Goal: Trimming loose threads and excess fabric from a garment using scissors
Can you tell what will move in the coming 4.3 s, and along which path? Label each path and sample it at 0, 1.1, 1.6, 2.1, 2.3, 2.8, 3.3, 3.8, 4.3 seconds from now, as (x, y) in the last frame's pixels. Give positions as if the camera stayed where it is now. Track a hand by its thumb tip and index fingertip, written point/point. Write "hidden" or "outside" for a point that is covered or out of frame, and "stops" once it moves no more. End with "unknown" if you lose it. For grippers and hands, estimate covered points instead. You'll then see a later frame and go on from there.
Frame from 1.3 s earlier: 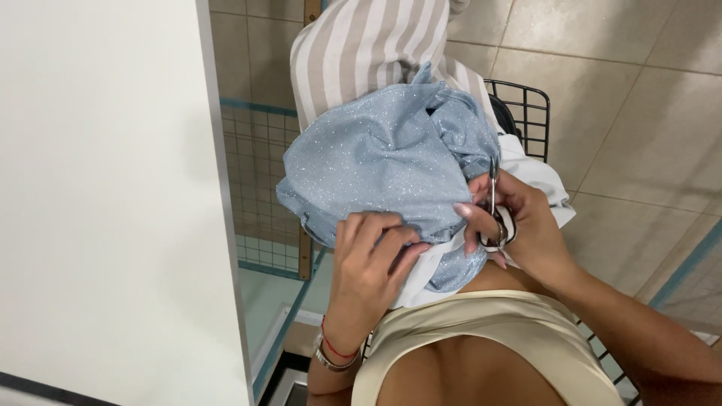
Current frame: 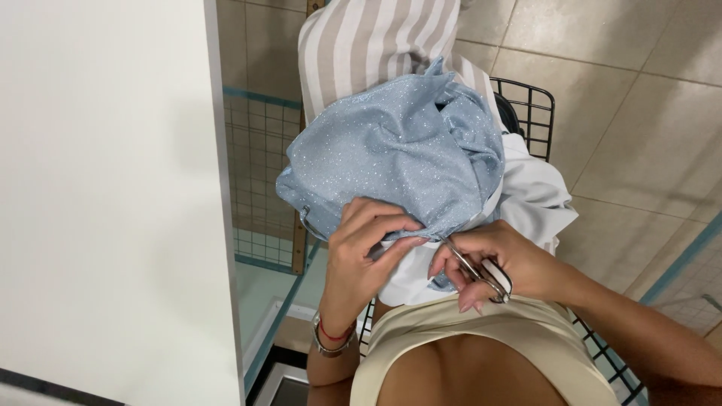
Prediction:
small metal scissors: (475, 270) (475, 270) (478, 261) (497, 220) (497, 219) (505, 219) (483, 236) (508, 227) (507, 233)
left hand: (425, 238)/(419, 229) (425, 237)/(421, 228) (427, 238)/(421, 229) (437, 239)/(437, 218) (451, 235)/(455, 224) (436, 240)/(436, 241) (448, 241)/(448, 239) (430, 246)/(444, 228) (435, 240)/(445, 227)
right hand: (451, 313)/(442, 278) (452, 307)/(446, 278) (455, 295)/(445, 264) (467, 218)/(476, 222) (463, 211)/(475, 239) (469, 210)/(477, 222) (448, 247)/(448, 238) (463, 236)/(453, 235) (468, 227)/(465, 221)

